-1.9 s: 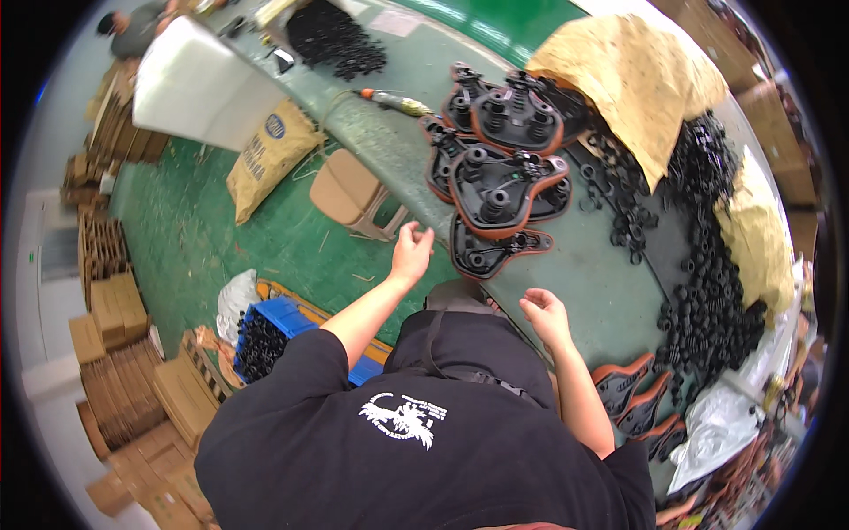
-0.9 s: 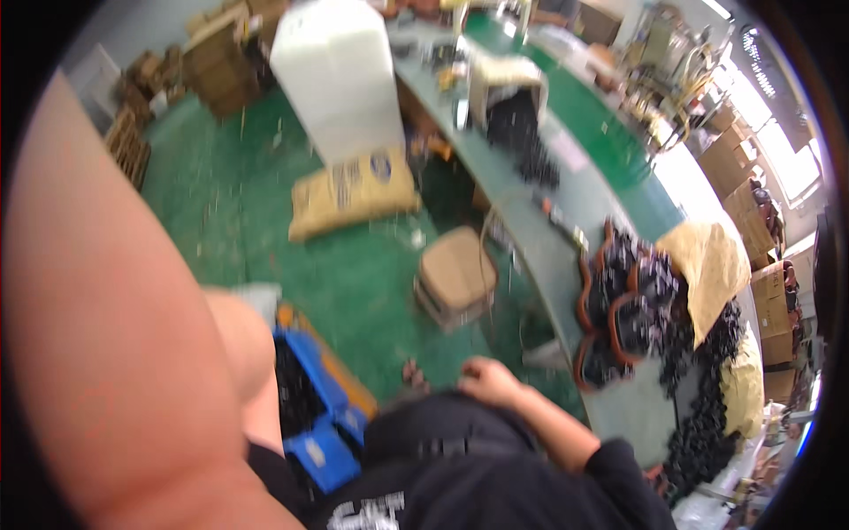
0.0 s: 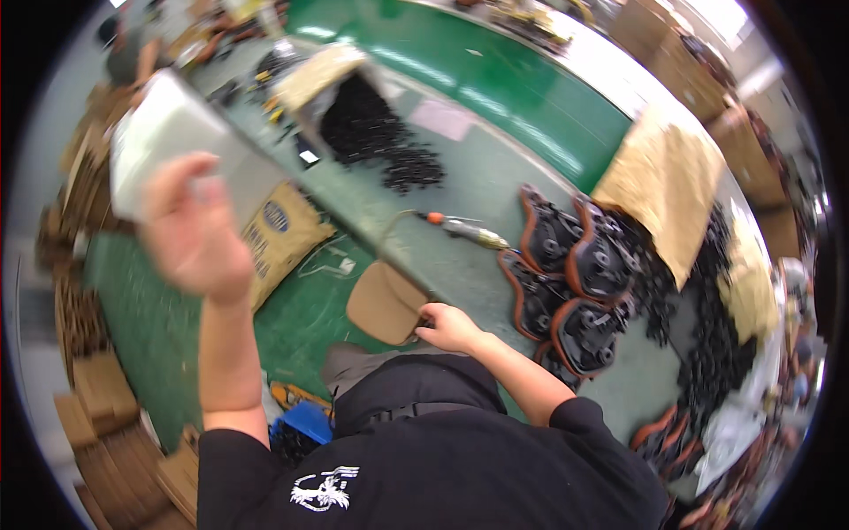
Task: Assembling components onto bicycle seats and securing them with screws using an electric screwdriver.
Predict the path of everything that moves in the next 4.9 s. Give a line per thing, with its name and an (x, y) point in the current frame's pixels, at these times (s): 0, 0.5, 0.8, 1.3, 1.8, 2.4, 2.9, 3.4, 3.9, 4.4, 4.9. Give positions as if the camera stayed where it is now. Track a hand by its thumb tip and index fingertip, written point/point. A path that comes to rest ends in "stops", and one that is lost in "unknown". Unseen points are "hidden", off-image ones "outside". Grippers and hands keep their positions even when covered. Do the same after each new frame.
silver powered screwdriver with orange collar: (467, 231) (453, 228) (460, 233) (460, 214) (475, 242) stops
brown-edged bicycle seat with bare black base: (657, 435) (657, 435) (657, 435) (657, 435) (657, 435) (657, 435) (649, 431) (673, 448) (675, 444) (675, 444) hidden
left hand: (210, 185)/(186, 156) (404, 221)/(408, 197) (414, 220)/(417, 202) (403, 192)/(411, 182) (555, 413)/(567, 415) (556, 397)/(576, 395) (558, 373)/(571, 356) (553, 374)/(565, 355) (557, 401)/(571, 396) (459, 429)/(472, 432) (407, 453)/(415, 454)
right hand: (418, 332)/(419, 316) (415, 313)/(420, 297) (408, 290)/(422, 280) (404, 313)/(421, 310) (421, 423)/(431, 424) (513, 449)/(529, 455) (641, 423)/(640, 411) (676, 430)/(671, 422) (486, 455)/(487, 452) (345, 485)/(343, 484) (268, 458)/(266, 455)

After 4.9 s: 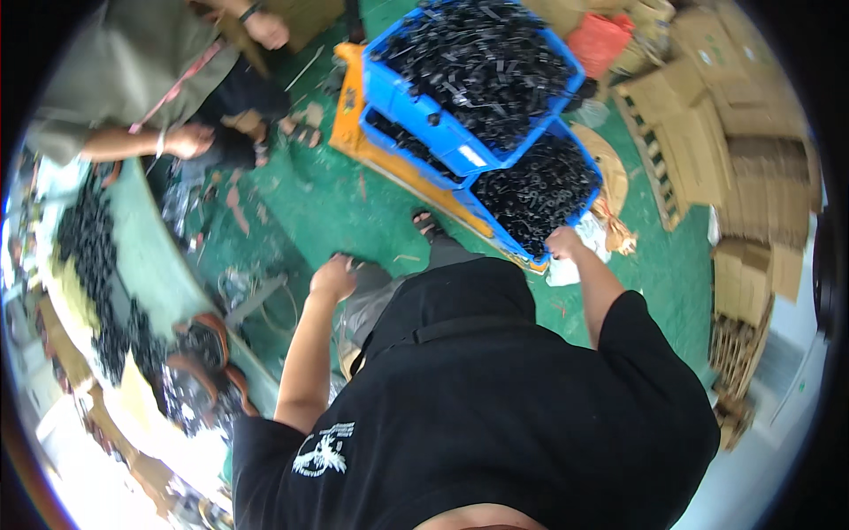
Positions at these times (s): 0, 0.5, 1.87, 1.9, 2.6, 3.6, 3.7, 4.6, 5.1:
blue plastic crate of black seat rails: (471, 77) (471, 77) (451, 85) (453, 82) (452, 76) (455, 73) (454, 74) (460, 75) (430, 112)
left hand: (349, 276)/(344, 263) (387, 300)/(377, 290) (466, 166)/(477, 173) (465, 166)/(477, 173) (458, 168)/(470, 168) (410, 154)/(414, 158) (419, 156)/(423, 161) (448, 172)/(450, 171) (397, 216)/(399, 221)
right hand: (542, 249)/(544, 253) (533, 225)/(534, 229) (524, 117)/(522, 119) (524, 117)/(522, 119) (514, 115)/(510, 120) (499, 119)/(501, 125) (502, 121)/(504, 127) (520, 132)/(522, 134) (479, 177)/(479, 180)

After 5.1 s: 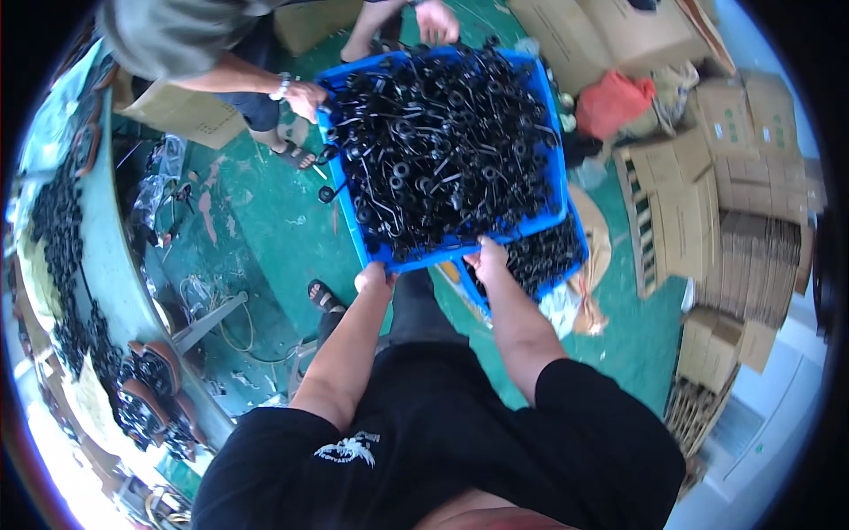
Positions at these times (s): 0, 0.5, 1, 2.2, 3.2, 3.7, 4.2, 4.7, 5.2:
blue plastic crate of black seat rails: (442, 152) (446, 149) (445, 152) (143, 227) (141, 235) (125, 212) (42, 253) stops
small bunch of black metal seat rails: hidden hidden hidden hidden (361, 297) (361, 297) (361, 297) (361, 297) (431, 312)
left hand: (378, 261)/(379, 266) (381, 263)/(381, 269) (378, 261)/(376, 263) (81, 348)/(82, 354) (72, 339)/(77, 338) (59, 353)/(64, 348) (291, 450)/(285, 442) (339, 411)/(338, 411) (353, 386)/(349, 388)
right hand: (477, 236)/(476, 238) (541, 220)/(537, 222) (541, 215)/(539, 215) (234, 305)/(234, 310) (166, 357)/(169, 361) (351, 377)/(351, 375) (406, 331)/(406, 329) (377, 295)/(376, 289) (431, 316)/(436, 310)

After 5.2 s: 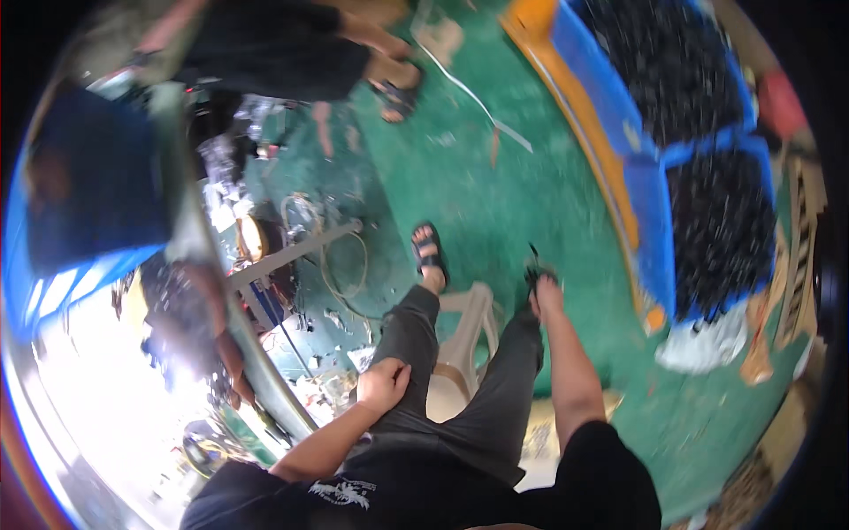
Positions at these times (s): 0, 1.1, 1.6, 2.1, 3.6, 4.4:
small bunch of black metal seat rails: (535, 274) (114, 419) hidden hidden hidden hidden
left hand: (402, 366)/(397, 367) (399, 444)/(405, 438) (422, 432)/(432, 429) (415, 415)/(427, 414) unknown
right hand: (534, 280)/(541, 273) (103, 426)/(115, 434) (121, 408)/(126, 406) (192, 403)/(199, 401) (271, 439)/(273, 436) (327, 482)/(328, 473)

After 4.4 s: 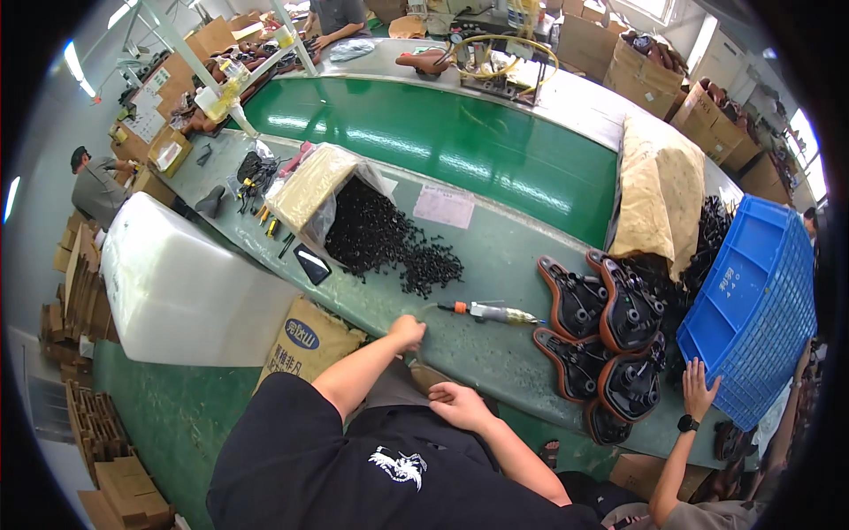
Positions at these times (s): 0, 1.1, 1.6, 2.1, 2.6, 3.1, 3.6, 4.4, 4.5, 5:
silver powered screwdriver with orange collar: (491, 313) (530, 343) (541, 369) (535, 374) (549, 377) (529, 386) (557, 426) (562, 461) (560, 458) (552, 460)
small black screw: hidden hidden hidden hidden hidden hidden (498, 363) (571, 400) (571, 403) (551, 403)
left hand: (427, 329)/(417, 330) (323, 375)/(341, 369) unknown
right hand: (433, 403)/(434, 389) (504, 329)/(515, 319) (511, 356)/(521, 350) (501, 362)/(514, 351) (516, 368)/(531, 346) (503, 378)/(523, 362) (535, 404)/(553, 395) (562, 435)/(578, 435) (560, 434)/(576, 434) (546, 435)/(562, 433)

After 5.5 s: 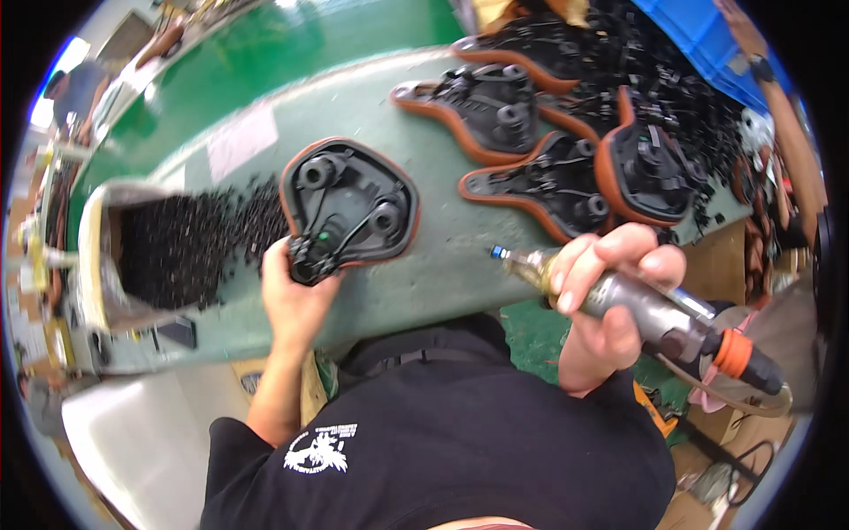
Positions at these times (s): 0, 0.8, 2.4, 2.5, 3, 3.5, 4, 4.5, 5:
silver powered screwdriver with orange collar: (643, 311) (397, 262) (399, 278) (430, 285) (526, 300) (548, 312) (496, 265) (433, 246) (449, 225)
brown-edged bicycle seat with springs and rails: (345, 208) (382, 237) (394, 255) (394, 255) (394, 255) (394, 255) (394, 265) (404, 275) (400, 270)
small black screw: (490, 249) (288, 243) hidden hidden hidden hidden hidden hidden hidden
small black screw: hidden hidden hidden hidden hidden (393, 284) (365, 222) hidden hidden
left hand: (334, 266)/(296, 235) (354, 244)/(331, 210) (301, 243)/(293, 237) (305, 236)/(296, 235) (343, 263)/(346, 260) (379, 280)/(401, 283) (393, 242)/(405, 203) (406, 246)/(399, 215) (391, 241)/(391, 209)
right hand: (612, 326)/(652, 262) (374, 281)/(375, 224) (399, 301)/(385, 242) (424, 308)/(419, 251) (528, 360)/(555, 306) (513, 360)/(543, 313) (443, 274)/(455, 226) (384, 246)/(383, 219) (398, 233)/(401, 188)

